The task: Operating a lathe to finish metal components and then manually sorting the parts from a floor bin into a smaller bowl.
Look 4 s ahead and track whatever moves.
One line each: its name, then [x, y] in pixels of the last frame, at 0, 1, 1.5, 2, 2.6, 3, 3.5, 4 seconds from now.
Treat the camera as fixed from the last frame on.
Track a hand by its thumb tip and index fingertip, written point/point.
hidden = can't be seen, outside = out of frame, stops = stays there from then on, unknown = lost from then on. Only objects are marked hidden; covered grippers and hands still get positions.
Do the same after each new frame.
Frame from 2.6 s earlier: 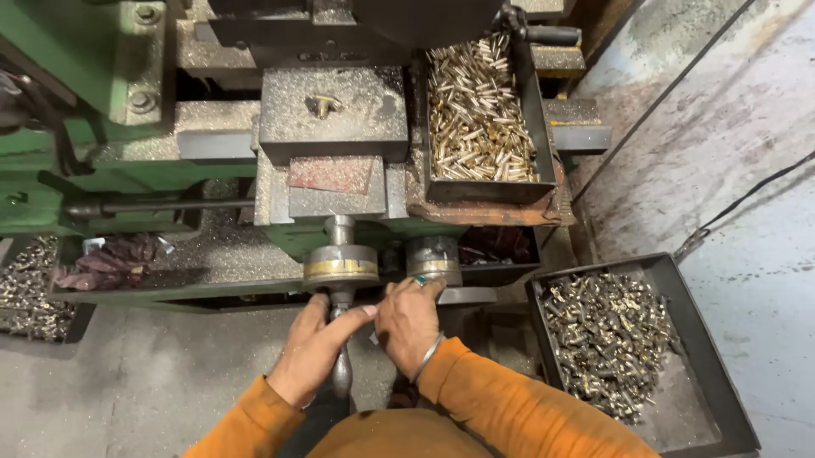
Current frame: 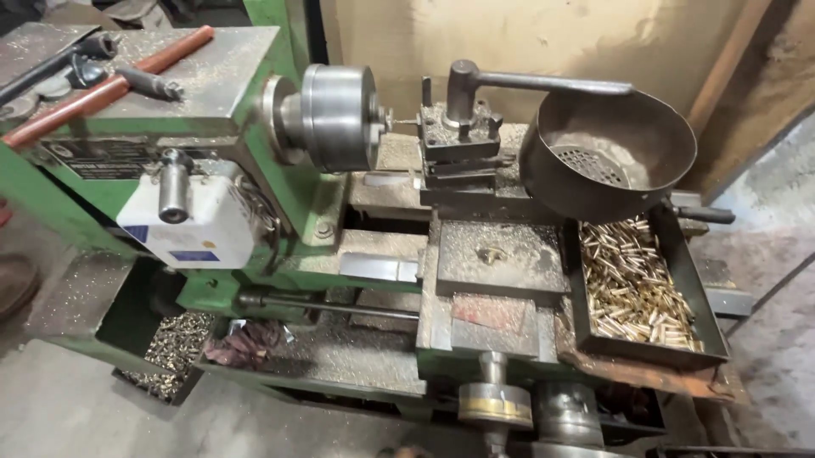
small brass T-shaped fitting: [492, 254] [492, 254] [375, 285] [340, 279] [294, 359] [386, 356] [370, 347] [393, 336]

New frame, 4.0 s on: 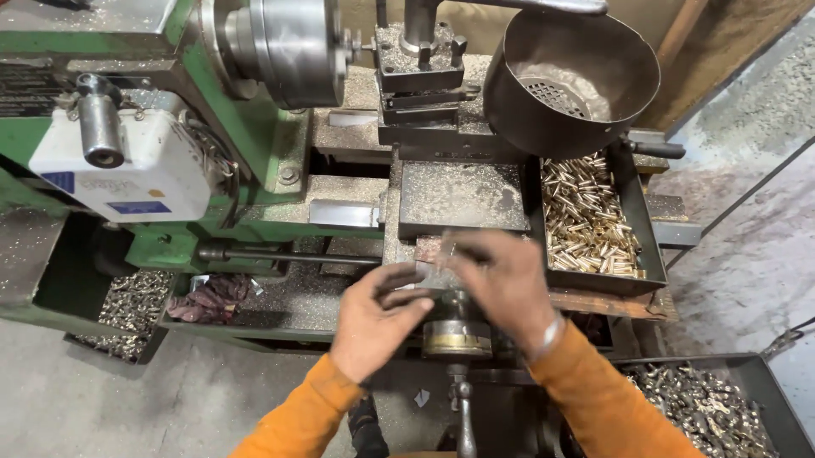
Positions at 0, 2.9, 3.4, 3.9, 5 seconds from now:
round metal bowl with perforated bottom: [572, 84] [572, 84] [572, 84] [572, 84] [736, 320]
cross-slide crank handle with brass dial: [461, 385] [462, 400] [458, 430] [458, 430] hidden
steel lathe switch lever: [99, 123] [99, 123] [131, 177] [46, 208] hidden
left hand: [424, 307]/[414, 272] [478, 414]/[454, 412] [241, 177]/[217, 175] [61, 212]/[67, 219] [214, 131]/[191, 93]

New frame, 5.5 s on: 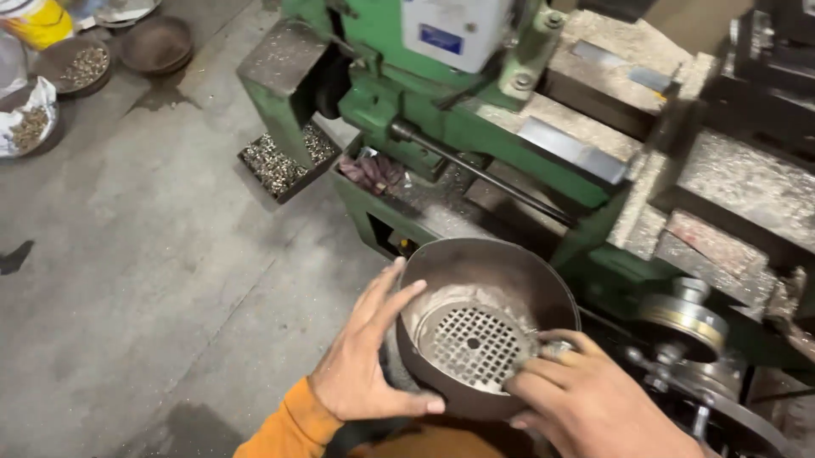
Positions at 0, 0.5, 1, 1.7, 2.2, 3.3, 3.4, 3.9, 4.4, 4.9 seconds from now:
round metal bowl with perforated bottom: [486, 326] [347, 320] [291, 276] [284, 234] [257, 238] [261, 223] [260, 220] [249, 191] stops
handful of metal T-shaped fittings: hidden hidden hidden hidden hidden hidden hidden hidden [291, 184] [262, 190]
left hand: [439, 409]/[419, 288] [345, 374]/[333, 346] [292, 304]/[281, 298] [287, 271]/[284, 264] [262, 232]/[257, 248] [243, 261]/[251, 262] [243, 261]/[249, 261] [252, 252]/[256, 245] [293, 200]/[300, 210] [287, 206]/[303, 206]
right hand: [520, 428]/[518, 392] [393, 356]/[381, 327] [385, 334]/[396, 326] [365, 289]/[374, 287] [311, 246]/[321, 245] [305, 222]/[327, 196] [307, 220]/[328, 198] [310, 211]/[330, 198] [309, 206]/[322, 198] [282, 210]/[288, 207]

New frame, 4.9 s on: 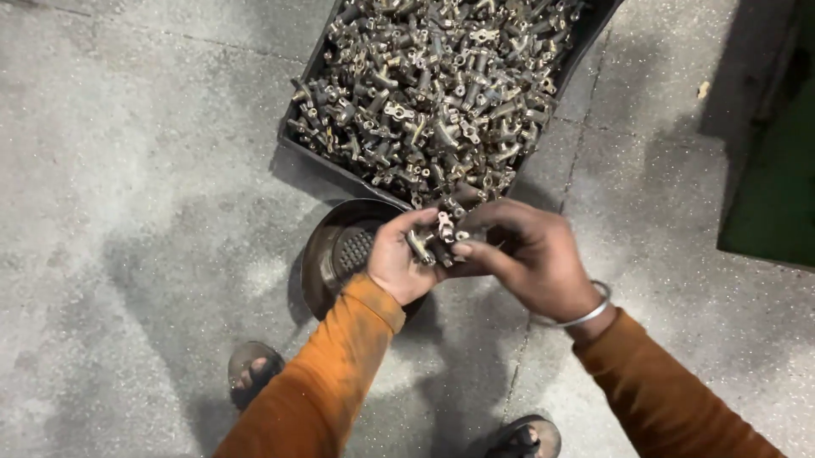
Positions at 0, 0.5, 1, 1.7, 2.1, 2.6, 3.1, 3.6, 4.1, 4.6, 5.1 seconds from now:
handful of metal T-shaped fittings: [436, 242] [440, 231] [439, 234] [387, 260] [371, 274] hidden hidden hidden hidden hidden hidden
handful of metal T-shaped fittings: hidden hidden hidden [500, 189] [468, 255] [436, 269] [406, 271] [402, 273] [389, 304] hidden hidden
single metal T-shaped fitting: hidden hidden hidden hidden hidden [484, 263] [451, 273] [457, 277] hidden hidden hidden
handful of metal T-shaped fittings: hidden hidden hidden hidden hidden hidden hidden hidden hidden [459, 152] [442, 249]
left hand: [429, 208]/[467, 192] [416, 221]/[464, 186] [423, 240]/[457, 196] [413, 292]/[399, 275] [448, 212]/[468, 222] [429, 235]/[463, 238] [407, 237]/[438, 238] [407, 242]/[434, 244] [428, 266]/[399, 261] [439, 270]/[424, 264] [416, 200]/[463, 220]
right hand: [463, 252]/[468, 230] [509, 188]/[521, 178] [484, 220]/[510, 177] [494, 198]/[507, 177] [470, 266]/[476, 225] [486, 272]/[489, 261] [448, 288]/[461, 273] [454, 290]/[452, 277] [447, 240]/[478, 175] [428, 170]/[446, 128] [443, 245]/[449, 223]

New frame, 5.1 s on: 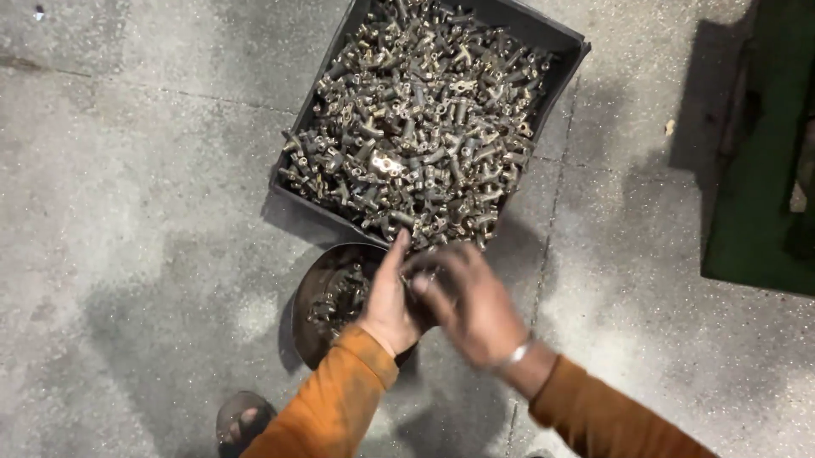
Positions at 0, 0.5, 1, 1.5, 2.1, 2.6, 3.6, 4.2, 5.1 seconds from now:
handful of metal T-shaped fittings: [423, 282] [424, 291] [422, 285] [406, 284] [389, 322] hidden hidden hidden hidden
handful of metal T-shaped fittings: hidden hidden hidden hidden [463, 232] [414, 290] [411, 280] [383, 288] hidden
left hand: [398, 235]/[444, 253] [406, 245]/[458, 250] [421, 278]/[446, 251] [394, 259]/[427, 250] [429, 279]/[415, 278] [401, 244]/[435, 261] [395, 258]/[427, 249] [390, 255]/[393, 265] [454, 292]/[442, 289]
right hand: [424, 279]/[430, 256] [490, 249]/[483, 251] [475, 246]/[476, 242] [441, 232]/[464, 188] [450, 234]/[461, 210] [425, 306]/[423, 271] [451, 255]/[459, 246] [417, 276]/[429, 260] [448, 176]/[464, 137]

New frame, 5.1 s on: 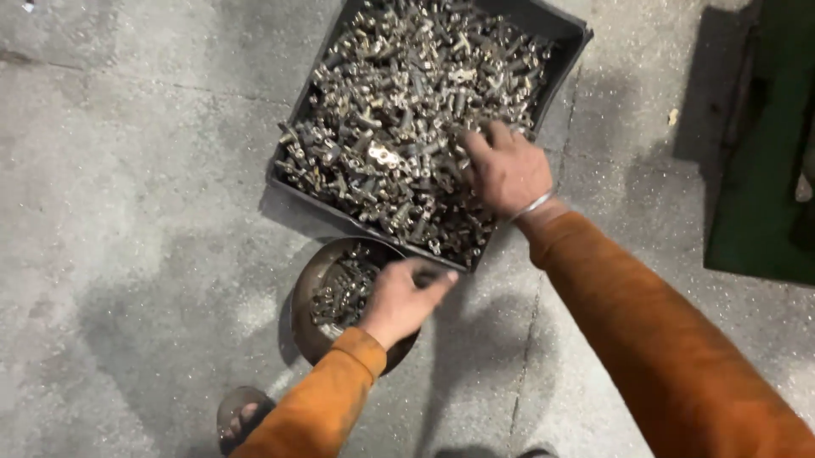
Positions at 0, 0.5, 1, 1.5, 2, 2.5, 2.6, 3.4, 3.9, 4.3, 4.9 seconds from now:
handful of metal T-shaped fittings: [474, 159] [395, 281] [395, 287] [391, 300] hidden hidden hidden hidden hidden hidden hidden
few metal T-shaped fittings: hidden [519, 203] [514, 213] [510, 229] [428, 294] [414, 290] [411, 287] [402, 276] [388, 267] [377, 297] hidden
handful of metal T-shaped fittings: hidden hidden hidden hidden hidden hidden hidden [481, 187] [481, 209] [415, 288] hidden
left hand: [454, 281]/[441, 279] [386, 244]/[420, 252] [379, 245]/[439, 240] [412, 312]/[404, 299] [427, 252]/[449, 276] [414, 252]/[430, 271] [413, 251]/[428, 269] [393, 229]/[423, 250] [389, 219]/[414, 245] [386, 260]/[386, 291] [411, 321]/[402, 309]
right hand: [448, 169]/[462, 133] [429, 302]/[424, 253] [516, 227]/[522, 195] [512, 238]/[510, 218] [458, 279]/[476, 225] [478, 228]/[488, 204] [481, 220]/[489, 200] [466, 191]/[478, 169] [494, 198]/[494, 194] [422, 290]/[421, 285] [381, 240]/[386, 146]

